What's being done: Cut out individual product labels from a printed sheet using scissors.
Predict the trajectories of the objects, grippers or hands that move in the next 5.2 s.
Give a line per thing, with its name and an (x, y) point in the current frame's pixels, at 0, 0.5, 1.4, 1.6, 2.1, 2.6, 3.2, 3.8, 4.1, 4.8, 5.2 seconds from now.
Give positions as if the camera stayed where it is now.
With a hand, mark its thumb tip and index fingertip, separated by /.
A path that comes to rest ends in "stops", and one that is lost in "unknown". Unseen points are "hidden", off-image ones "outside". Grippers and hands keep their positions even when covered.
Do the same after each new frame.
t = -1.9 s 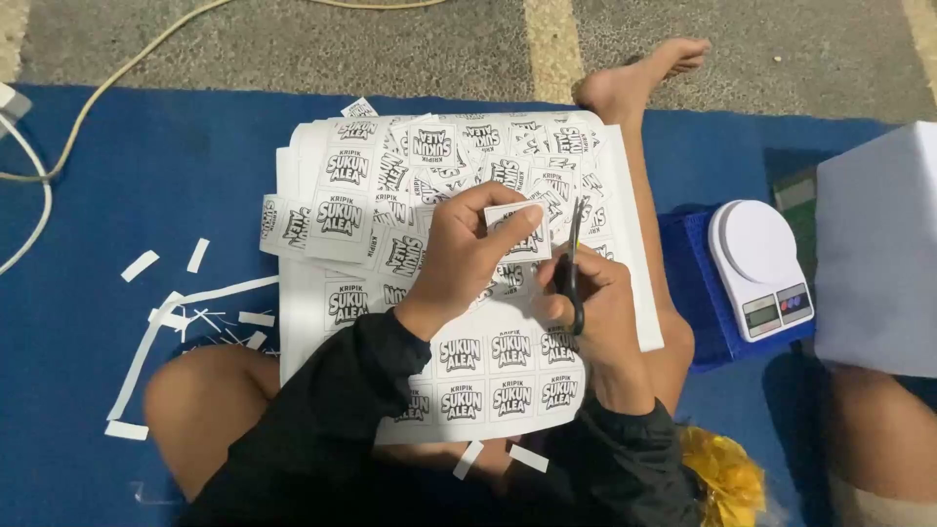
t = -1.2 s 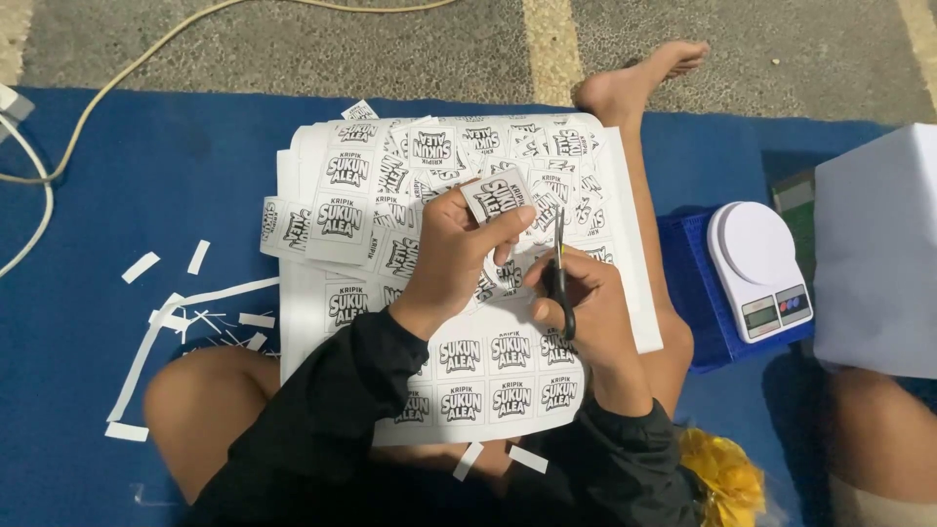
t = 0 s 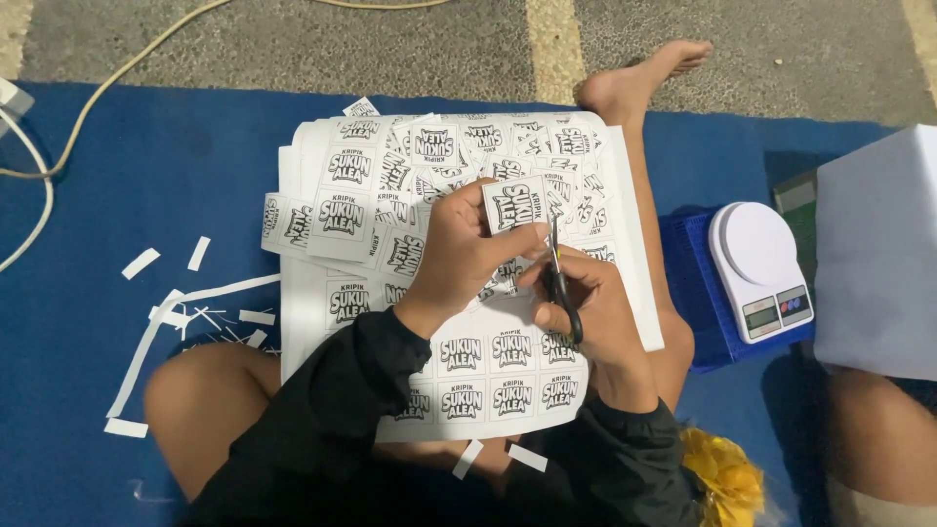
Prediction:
square printed paper label: (515, 209) (516, 212) (514, 210) (513, 210) (515, 212) (514, 215) (520, 221) (521, 224) stops
left hand: (546, 233)/(532, 218) (542, 239)/(533, 222) (541, 235)/(531, 222) (542, 234)/(532, 221) (538, 212)/(530, 223) (539, 214)/(530, 229) (541, 222)/(533, 235) (548, 227)/(542, 240) (548, 232)/(543, 242) (545, 231)/(541, 240) (528, 214)/(529, 231)

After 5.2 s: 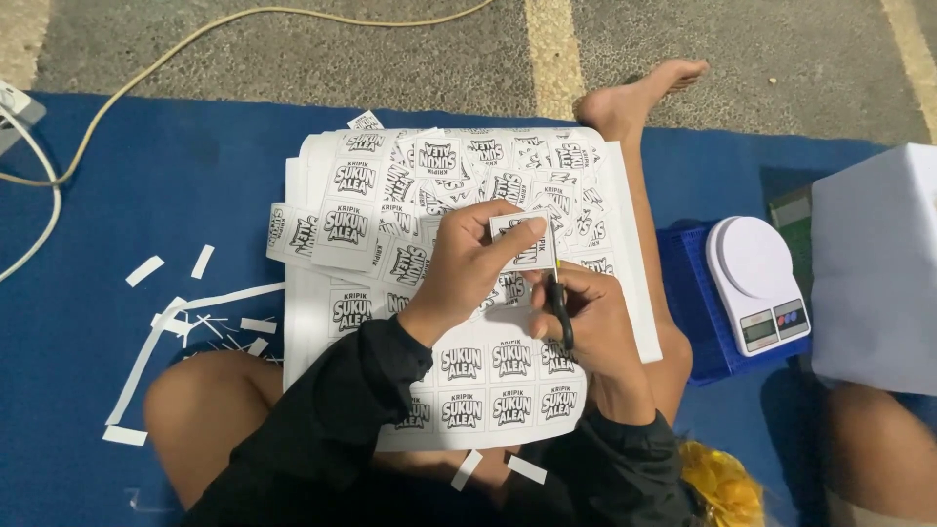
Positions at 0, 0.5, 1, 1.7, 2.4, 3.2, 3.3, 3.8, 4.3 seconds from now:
black-handled scissors: (558, 285) (561, 286) (561, 286) (561, 288) (561, 288) (572, 272) (571, 273) (586, 271) (560, 275)
square printed paper label: (523, 242) (526, 248) (528, 252) (520, 240) (524, 245) (502, 225) (502, 227) (496, 204) (497, 202)
left hand: (528, 225)/(530, 242) (530, 233)/(530, 249) (531, 238)/(532, 252) (526, 236)/(521, 245) (536, 237)/(530, 245) (537, 221)/(533, 218) (531, 217)/(521, 214) (525, 217)/(516, 219) (521, 209)/(508, 237)
right hand: (516, 333)/(531, 307) (525, 331)/(538, 310) (525, 334)/(535, 310) (526, 336)/(526, 305) (527, 338)/(528, 307) (531, 303)/(537, 285) (528, 303)/(535, 284) (554, 281)/(545, 252) (525, 317)/(528, 257)

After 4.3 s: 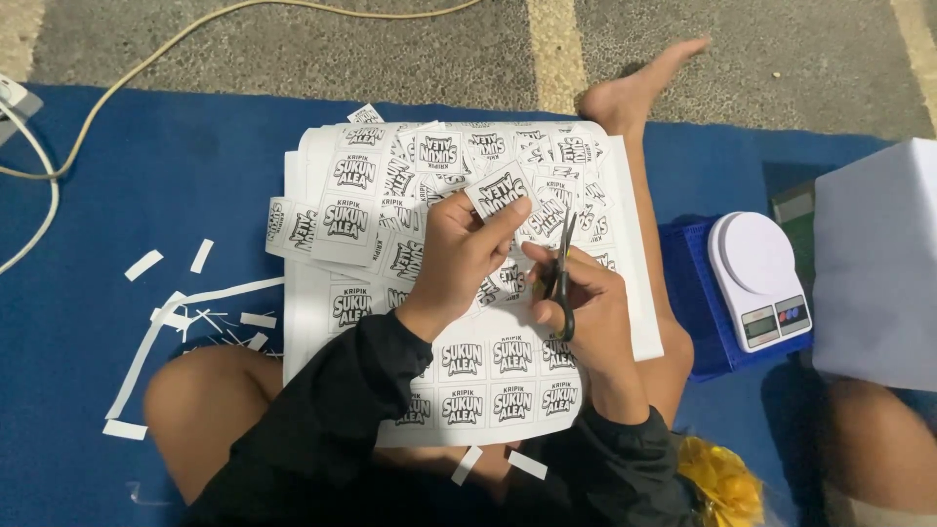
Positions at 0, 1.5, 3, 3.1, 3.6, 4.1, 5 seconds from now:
square printed paper label: (499, 196) (522, 222) (522, 224) (521, 224) (520, 224) (521, 224) (498, 205)
left hand: (523, 203)/(509, 232) (550, 227)/(542, 246) (550, 232)/(544, 247) (552, 231)/(546, 246) (551, 229)/(547, 245) (549, 229)/(547, 245) (532, 217)/(523, 217)
right hand: (527, 312)/(530, 252) (536, 320)/(526, 267) (519, 323)/(521, 285) (520, 323)/(521, 286) (523, 327)/(523, 293) (522, 326)/(527, 297) (533, 315)/(530, 274)

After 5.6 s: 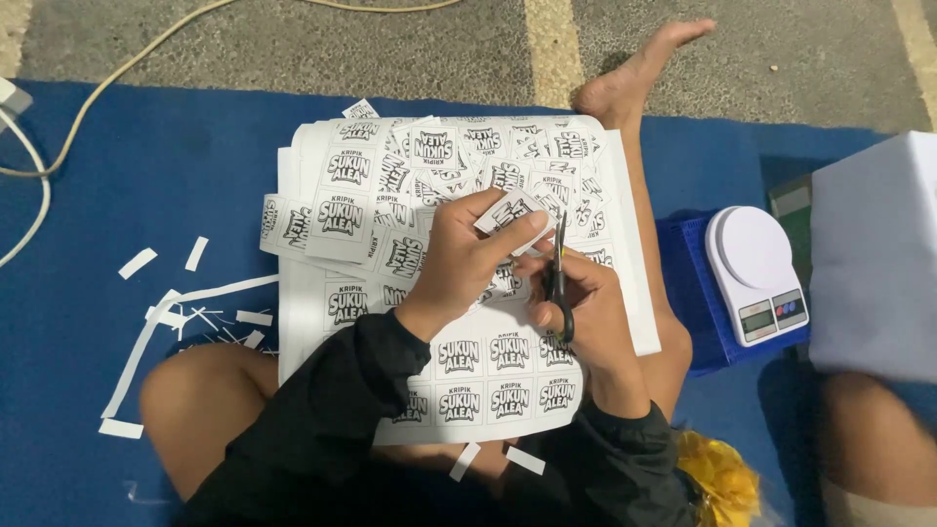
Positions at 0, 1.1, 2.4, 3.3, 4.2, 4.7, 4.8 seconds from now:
square printed paper label: (514, 221) (518, 227) (515, 228) (514, 231) (488, 205) (496, 208) (499, 208)
left hand: (539, 217)/(534, 228) (545, 224)/(540, 232) (543, 228)/(539, 241) (544, 228)/(540, 244) (517, 221)/(514, 218) (527, 220)/(523, 213) (528, 212)/(524, 209)

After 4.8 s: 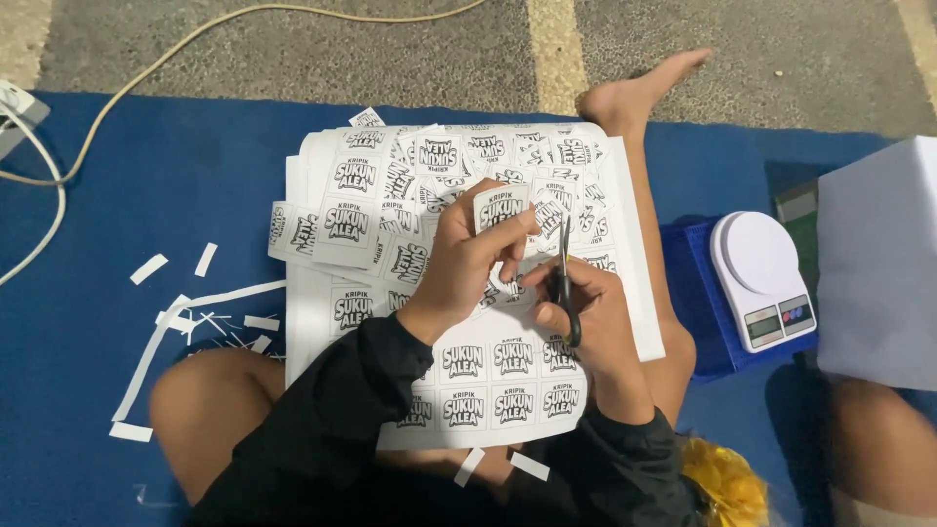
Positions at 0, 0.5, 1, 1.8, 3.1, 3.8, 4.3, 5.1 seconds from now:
black-handled scissors: (565, 280) (565, 280) (565, 283) (583, 269) (599, 238) (593, 240) (592, 254) (623, 247)
square printed paper label: (502, 214) (509, 216) (517, 233) (517, 233) (550, 212) (550, 212) (550, 212) hidden
square printed paper label: hidden hidden hidden hidden hidden hidden (504, 272) (561, 232)
left hand: (531, 218)/(527, 215) (532, 212)/(527, 237) (545, 233)/(528, 264) (545, 235)/(532, 260) (471, 261)/(455, 226) (462, 295)/(463, 282) (518, 283)/(518, 238) (579, 238)/(578, 223)
right hand: (528, 310)/(528, 283) (528, 312)/(529, 284) (535, 319)/(529, 285) (547, 295)/(547, 261) (549, 236)/(568, 231) (543, 241)/(562, 234) (535, 262)/(558, 240) (567, 247)/(590, 244)

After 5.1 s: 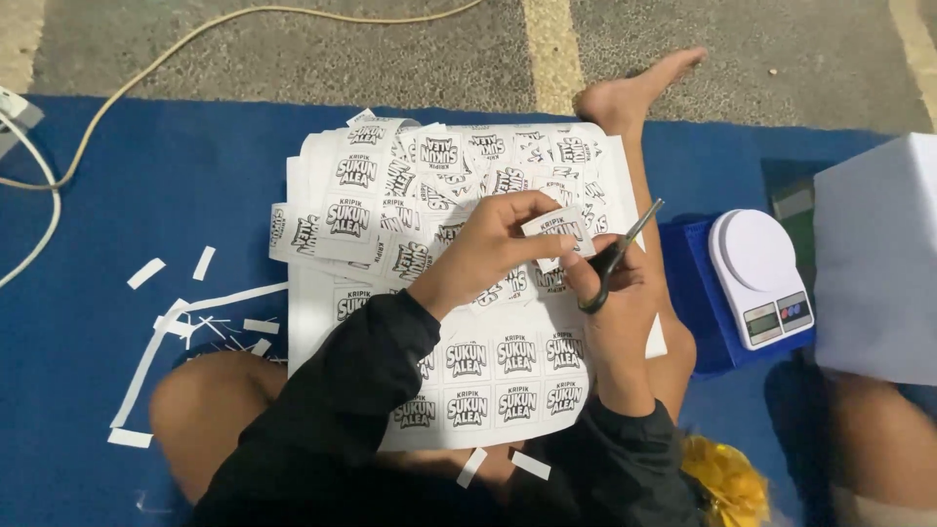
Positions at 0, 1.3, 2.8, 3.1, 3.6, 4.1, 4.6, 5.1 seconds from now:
black-handled scissors: (618, 253) (573, 276) stops
square printed paper label: (556, 237) (549, 212) (537, 222) stops
left hand: (574, 243)/(573, 228) (555, 223)/(549, 202) (554, 234)/(545, 211) (555, 235)/(546, 214) (556, 233)/(549, 212) (549, 226)/(541, 211) stops
right hand: (562, 252)/(586, 250) (532, 302)/(540, 272) (525, 310)/(535, 275) (527, 308)/(537, 277) (523, 305)/(540, 287) (536, 301)/(546, 281) (529, 312)/(539, 286) (525, 312)/(539, 291)

